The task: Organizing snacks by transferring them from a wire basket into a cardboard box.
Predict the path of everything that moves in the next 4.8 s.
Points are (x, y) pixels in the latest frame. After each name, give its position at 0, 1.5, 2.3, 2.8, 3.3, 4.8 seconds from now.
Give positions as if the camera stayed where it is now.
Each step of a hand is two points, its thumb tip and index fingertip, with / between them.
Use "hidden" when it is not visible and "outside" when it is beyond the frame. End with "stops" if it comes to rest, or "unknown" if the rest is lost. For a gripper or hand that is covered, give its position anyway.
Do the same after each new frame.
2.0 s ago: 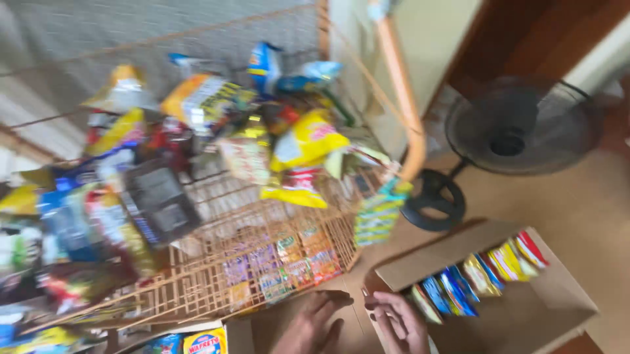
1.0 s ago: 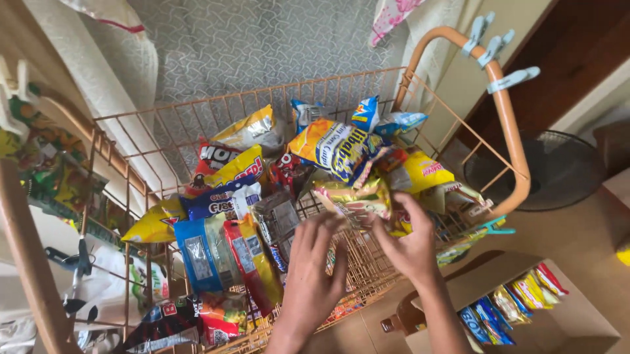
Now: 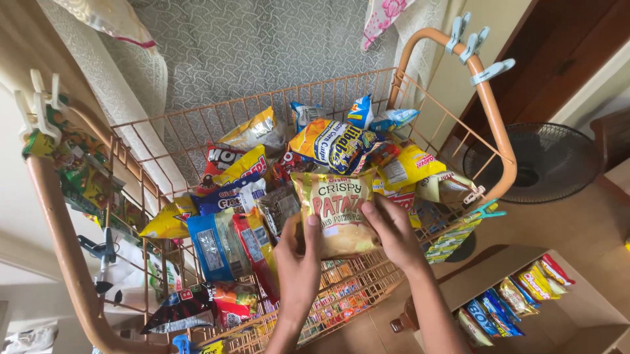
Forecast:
gold Oishi Crispy Patata bag: (337, 212) outside outside outside outside (581, 353)
left hand: (313, 219)/(319, 221) (625, 296)/(613, 289) (567, 349)/(559, 342) outside/(515, 346) outside (472, 305)/(476, 294)
right hand: (367, 206)/(357, 207) outside outside outside outside (525, 303)/(522, 289)

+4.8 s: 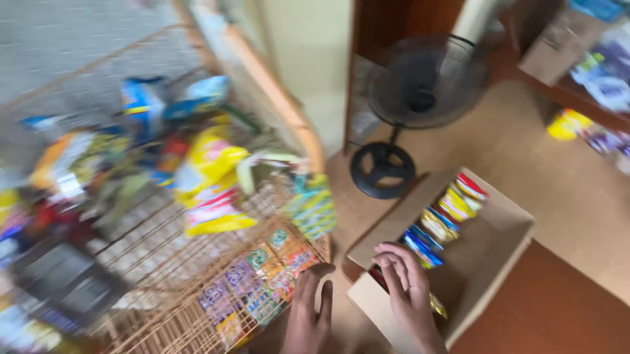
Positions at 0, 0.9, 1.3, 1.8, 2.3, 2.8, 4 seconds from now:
blue and orange Alibaba corn chips bag: (77, 165) (77, 165) (125, 162) (172, 309) (94, 271) (116, 260) (148, 252)
left hand: (329, 285)/(330, 271) (50, 313)/(40, 298) (14, 314)/(1, 295) outside/(86, 280) (72, 302)/(80, 274) (53, 305)/(80, 273) (104, 296)/(123, 263)
right hand: (384, 264)/(382, 248) (81, 221)/(89, 169) (153, 186)/(164, 183) (128, 231)/(137, 230) (89, 277)/(98, 243) (110, 260)/(122, 234) (190, 242)/(162, 231)

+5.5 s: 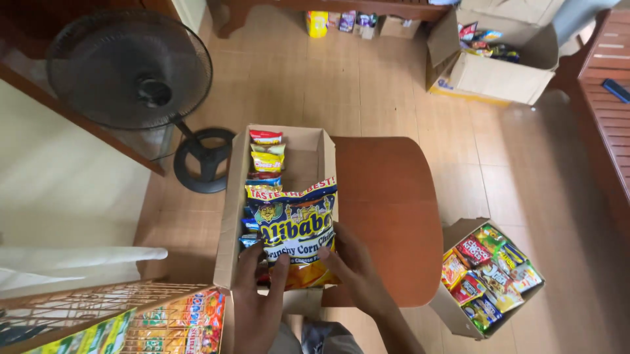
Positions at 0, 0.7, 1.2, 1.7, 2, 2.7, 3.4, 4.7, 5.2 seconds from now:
blue and orange Alibaba corn chips bag: (295, 234) (308, 227) (303, 237) (305, 245) (306, 236) (304, 245) (298, 243) hidden hidden
left hand: (284, 257)/(272, 239) (294, 233)/(286, 222) (295, 239)/(292, 234) (297, 246)/(289, 240) (298, 244)/(287, 233) (295, 256)/(296, 240) (293, 258)/(290, 239) outside unknown
right hand: (322, 247)/(316, 224) (313, 236)/(316, 218) (299, 249)/(306, 229) (301, 249)/(309, 243) (301, 249)/(317, 236) (307, 254)/(309, 242) (301, 255)/(301, 242) outside outside

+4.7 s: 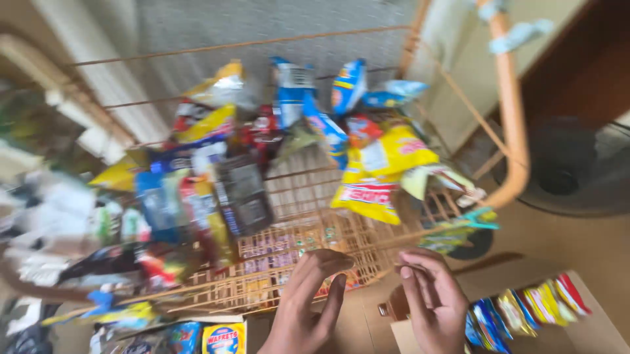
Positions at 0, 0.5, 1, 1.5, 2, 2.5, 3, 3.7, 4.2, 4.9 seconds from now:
yellow Loaded chocolate snack bag: (394, 152) (394, 152) (382, 155) (305, 207) (296, 214) (286, 206) (360, 245) (576, 353) outside outside
left hand: (340, 281)/(345, 263) (174, 243)/(175, 226) (209, 235)/(212, 223) (275, 232)/(247, 173) (263, 220)/(275, 214) (244, 207)/(267, 207) (332, 235)/(342, 230) (590, 337)/(575, 306) outside outside
right hand: (405, 272)/(406, 257) (301, 208)/(303, 197) (360, 176)/(391, 136) (315, 220)/(321, 179) (316, 202)/(317, 193) (304, 201)/(299, 201) (391, 250)/(384, 230) outside outside outside

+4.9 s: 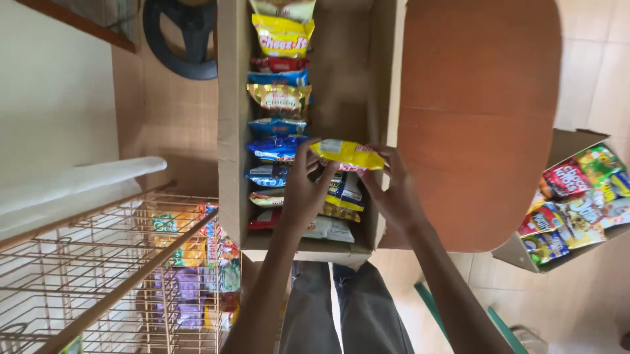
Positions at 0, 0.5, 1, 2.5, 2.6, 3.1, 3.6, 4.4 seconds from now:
yellow Loaded chocolate snack bag: (348, 155) (343, 149) (342, 152) (315, 159) stops
left hand: (336, 163)/(322, 144) (332, 162)/(336, 135) (329, 170)/(335, 147) unknown
right hand: (361, 169)/(371, 148) (357, 166)/(358, 146) (353, 179)/(355, 148) outside outside unknown

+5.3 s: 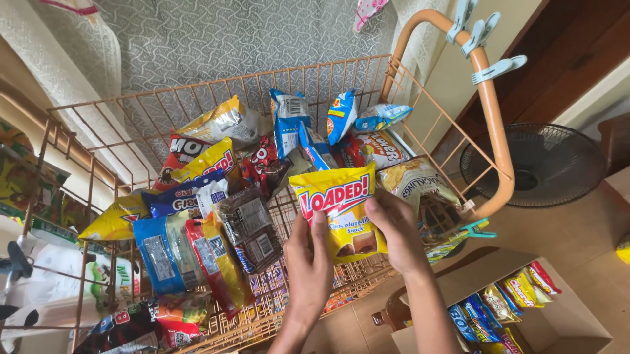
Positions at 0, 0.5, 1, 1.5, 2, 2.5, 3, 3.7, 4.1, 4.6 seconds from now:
yellow Loaded chocolate snack bag: (340, 212) (349, 210) (347, 208) (373, 213) (484, 244) outside outside (564, 349) (542, 349) outside
left hand: (320, 213)/(330, 218) (318, 215)/(313, 194) (321, 215)/(326, 206) (346, 219)/(346, 201) (457, 243)/(456, 227) (625, 305)/(623, 293) outside (554, 344)/(547, 329) (527, 348)/(533, 328) outside/(521, 341)
right hand: (371, 203)/(357, 203) (381, 196)/(364, 197) (380, 196)/(366, 203) (407, 204)/(390, 205) (531, 248)/(506, 235) outside outside outside outside outside

